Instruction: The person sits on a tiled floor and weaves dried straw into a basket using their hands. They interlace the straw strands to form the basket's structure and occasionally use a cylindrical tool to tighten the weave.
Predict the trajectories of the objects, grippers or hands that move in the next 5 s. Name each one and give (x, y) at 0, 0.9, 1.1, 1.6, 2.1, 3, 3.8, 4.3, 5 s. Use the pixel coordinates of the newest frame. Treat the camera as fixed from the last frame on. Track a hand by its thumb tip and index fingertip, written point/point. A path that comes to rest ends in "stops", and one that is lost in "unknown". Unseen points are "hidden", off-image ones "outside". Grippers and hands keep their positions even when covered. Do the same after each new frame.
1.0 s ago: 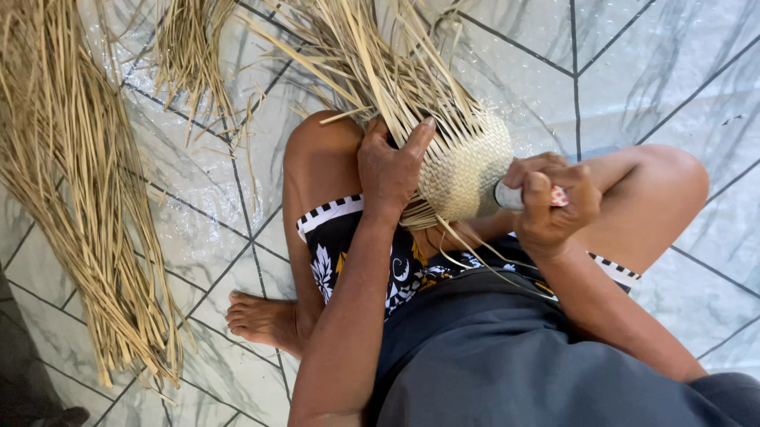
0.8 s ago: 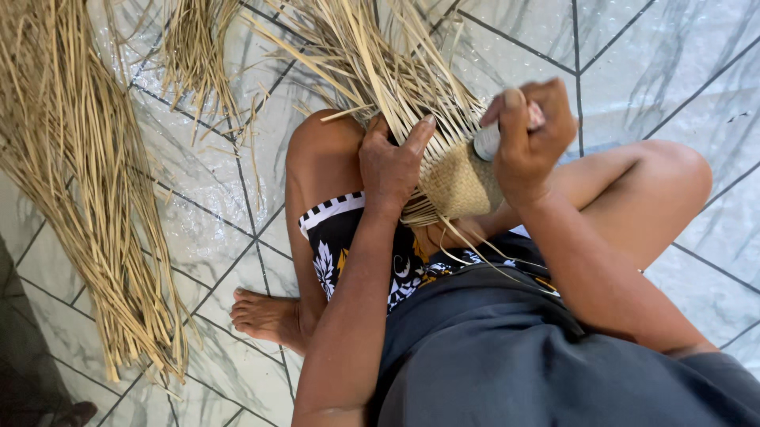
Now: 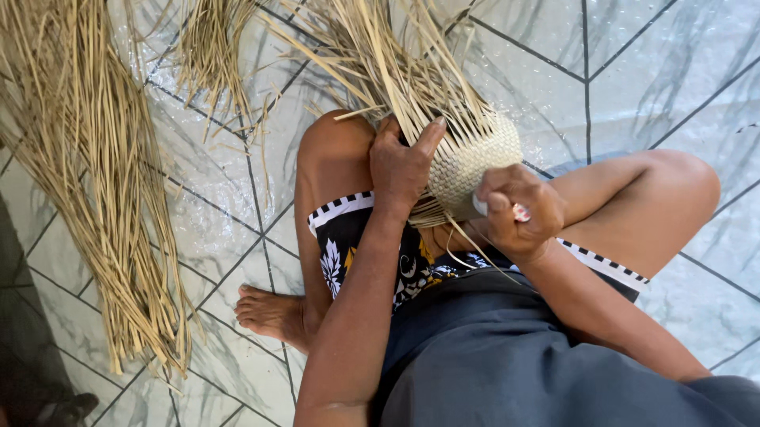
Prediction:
small dark bottle with white label: (499, 206) (478, 201) (473, 184) (470, 208) (470, 230) (497, 218) (496, 148) (501, 139) (586, 123)
left hand: (447, 107)/(398, 108) (434, 109)/(394, 108) (437, 108)/(399, 108) (436, 110)/(405, 113) (431, 110)/(402, 114) (438, 112)/(411, 111) (437, 110)/(397, 106) (434, 114)/(389, 104) (432, 114)/(389, 103)
right hand: (483, 181)/(484, 195) (473, 194)/(470, 194) (468, 162)/(470, 178) (459, 192)/(471, 203) (462, 217)/(464, 218) (491, 191)/(486, 201) (502, 105)/(497, 139) (514, 95)/(514, 125) (630, 89)/(615, 105)

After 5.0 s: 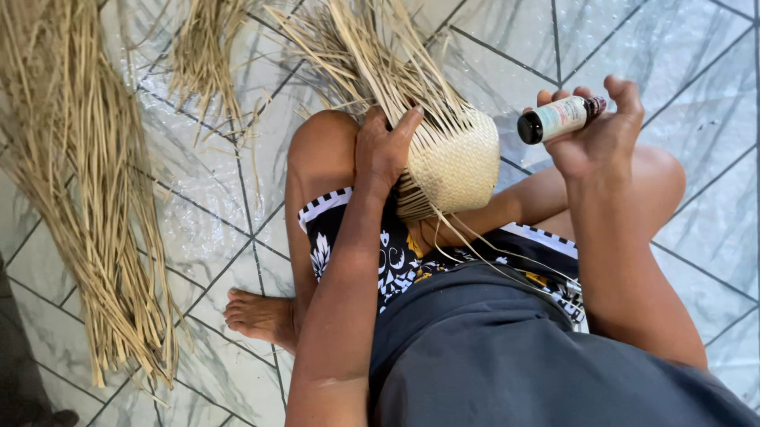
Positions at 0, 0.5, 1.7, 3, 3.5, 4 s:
small dark bottle with white label: (560, 117) (494, 201) (442, 160) (479, 196) (484, 177) (493, 151)
left hand: (418, 111)/(377, 105) (425, 109)/(405, 111) (419, 104)/(392, 108) stops
right hand: (598, 84)/(585, 100) (494, 187)/(497, 193) (435, 153)/(440, 156) (466, 180)/(474, 187) (480, 157)/(476, 164) (489, 124)/(490, 140)

